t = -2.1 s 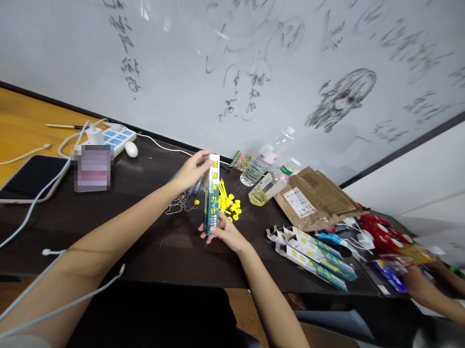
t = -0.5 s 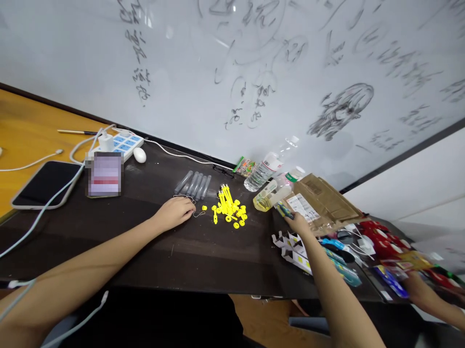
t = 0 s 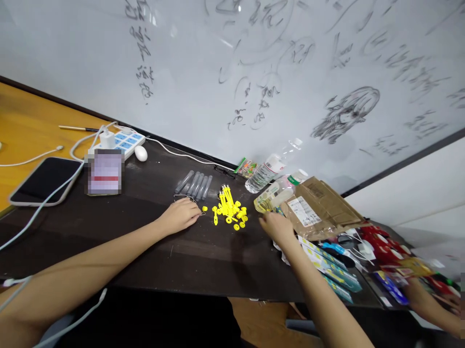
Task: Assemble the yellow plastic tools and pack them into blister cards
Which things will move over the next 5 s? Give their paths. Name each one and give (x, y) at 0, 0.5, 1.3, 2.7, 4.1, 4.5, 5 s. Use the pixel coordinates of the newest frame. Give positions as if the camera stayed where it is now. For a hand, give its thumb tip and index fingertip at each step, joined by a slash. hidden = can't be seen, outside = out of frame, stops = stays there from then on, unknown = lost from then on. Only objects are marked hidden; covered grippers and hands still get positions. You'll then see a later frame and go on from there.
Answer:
yellow plastic rod with spring: hidden hidden (213, 234) (200, 219) (207, 222) (206, 223) (201, 225)
round yellow plastic cap: hidden hidden hidden (239, 206) (221, 219) (218, 220) (212, 222)
left hand: (199, 215)/(200, 218) (196, 212)/(199, 215) (203, 222)/(211, 220) (202, 221)/(209, 216) (206, 225)/(209, 224) (207, 226)/(209, 225) (207, 227)/(205, 229)

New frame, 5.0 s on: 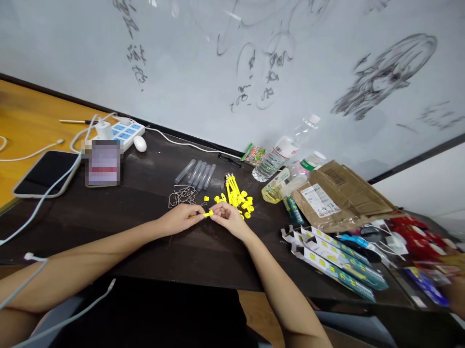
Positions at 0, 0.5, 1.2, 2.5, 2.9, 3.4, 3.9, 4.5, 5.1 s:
yellow plastic rod with spring: (200, 216) (199, 213) (199, 215) (198, 216) (199, 215) (202, 214) (194, 206) (187, 201) (189, 206)
round yellow plastic cap: (211, 213) (211, 209) (210, 210) (209, 216) (209, 213) (213, 215) (243, 194) hidden hidden
metal wire hook: hidden hidden hidden hidden hidden hidden hidden (203, 204) (204, 216)
left hand: (205, 217)/(204, 220) (205, 213)/(204, 217) (205, 214)/(204, 218) (208, 218)/(205, 222) (207, 216)/(205, 219) (205, 215)/(206, 212) (202, 205)/(203, 208) (197, 197)/(200, 203) (199, 203)/(201, 208)
right hand: (211, 218)/(210, 212) (250, 252)/(242, 251) (224, 203)/(221, 203) (208, 212)/(215, 222) (218, 205)/(216, 213) (206, 220)/(207, 218) (246, 194)/(244, 197) (216, 210)/(212, 206) (207, 216)/(209, 218)

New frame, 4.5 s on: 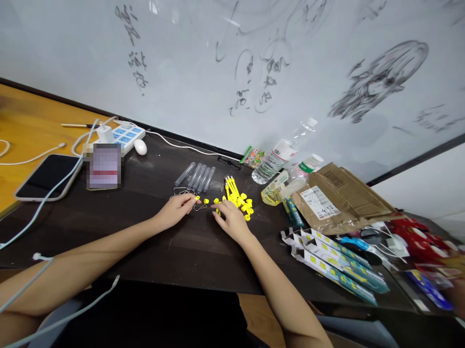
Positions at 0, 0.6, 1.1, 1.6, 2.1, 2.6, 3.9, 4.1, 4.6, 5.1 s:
yellow plastic rod with spring: (187, 204) (189, 209) (192, 215) (194, 217) (195, 218) (195, 218) (193, 214) (194, 214) (193, 216) (194, 220)
metal wire hook: (203, 207) (204, 218) (207, 221) (210, 221) (211, 221) (211, 220) (209, 218) stops
left hand: (197, 200)/(200, 205) (199, 206)/(201, 211) (202, 214)/(202, 219) (203, 218)/(205, 221) (203, 219)/(205, 222) (204, 219)/(206, 222) (205, 216)/(200, 225) stops
right hand: (216, 213)/(212, 209) (207, 219)/(209, 221) (215, 226)/(208, 223) (218, 228)/(211, 224) (219, 229)/(210, 225) (219, 228)/(212, 225) (209, 217)/(209, 219) (211, 216)/(212, 220) (209, 222)/(208, 218) (210, 215)/(212, 215)

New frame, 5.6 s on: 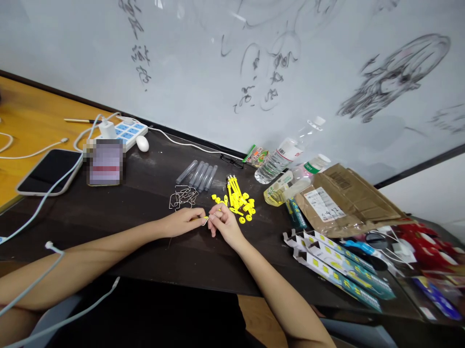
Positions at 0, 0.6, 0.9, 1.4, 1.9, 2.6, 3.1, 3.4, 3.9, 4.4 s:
yellow plastic rod with spring: (195, 219) (195, 220) (195, 220) (196, 220) (196, 220) (186, 208) (188, 207) (189, 210) (189, 211) (189, 214)
left hand: (207, 221)/(201, 227) (204, 220)/(199, 226) (204, 219)/(200, 225) (206, 222)/(200, 227) (206, 219)/(203, 226) (198, 192)/(197, 200) (200, 195)/(200, 202) (202, 199)/(201, 207) (204, 204)/(201, 207) (204, 208)/(199, 207)
right hand: (210, 215)/(212, 215) (208, 216)/(212, 218) (210, 215)/(211, 224) (209, 215)/(212, 225) (210, 214)/(213, 224) (216, 210)/(217, 220) (214, 211)/(216, 222) stops

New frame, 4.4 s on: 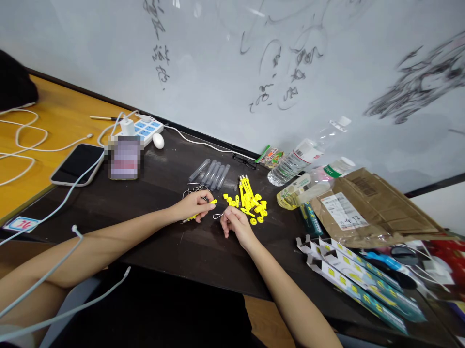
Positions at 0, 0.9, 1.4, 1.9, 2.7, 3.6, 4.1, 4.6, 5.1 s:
yellow plastic rod with spring: (201, 211) (202, 211) (202, 211) (202, 212) (203, 224) (206, 218) stops
metal wire hook: (219, 216) (218, 216) (219, 216) (218, 216) (214, 229) (220, 220) stops
left hand: (217, 206)/(211, 205) (216, 203)/(214, 210) (217, 203)/(213, 211) (217, 204)/(214, 212) (219, 226)/(211, 234) (221, 223)/(214, 226) (218, 217)/(213, 223) stops
right hand: (225, 210)/(225, 221) (225, 210)/(225, 222) (225, 210)/(225, 222) (224, 210)/(225, 222) (217, 219)/(220, 230) (222, 214)/(223, 226) (222, 213)/(222, 225) stops

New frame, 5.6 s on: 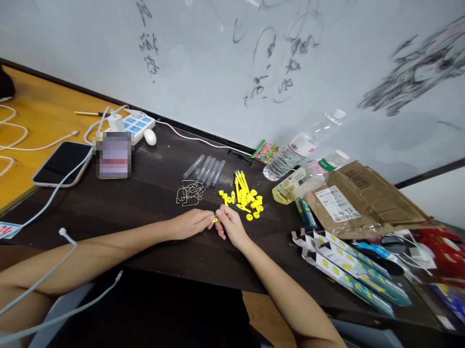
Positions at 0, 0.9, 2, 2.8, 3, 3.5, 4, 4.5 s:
yellow plastic rod with spring: (203, 221) (203, 218) (202, 215) (201, 214) (200, 213) (198, 211) (194, 205) (197, 210)
metal wire hook: (217, 220) (217, 215) (215, 213) (204, 230) (201, 235) (202, 239) (208, 225) (211, 218)
left hand: (215, 216)/(208, 228) (215, 214)/(206, 224) (214, 211)/(207, 221) (213, 211)/(205, 217) (211, 208)/(204, 215) (210, 196)/(208, 203) (206, 191)/(209, 200) (211, 202)/(211, 211)
right hand: (218, 211)/(222, 221) (218, 211)/(225, 222) (216, 215)/(217, 215) (212, 214)/(213, 221) (210, 220)/(211, 223) (211, 238)/(210, 237) (212, 226)/(214, 225) (216, 216)/(219, 215)

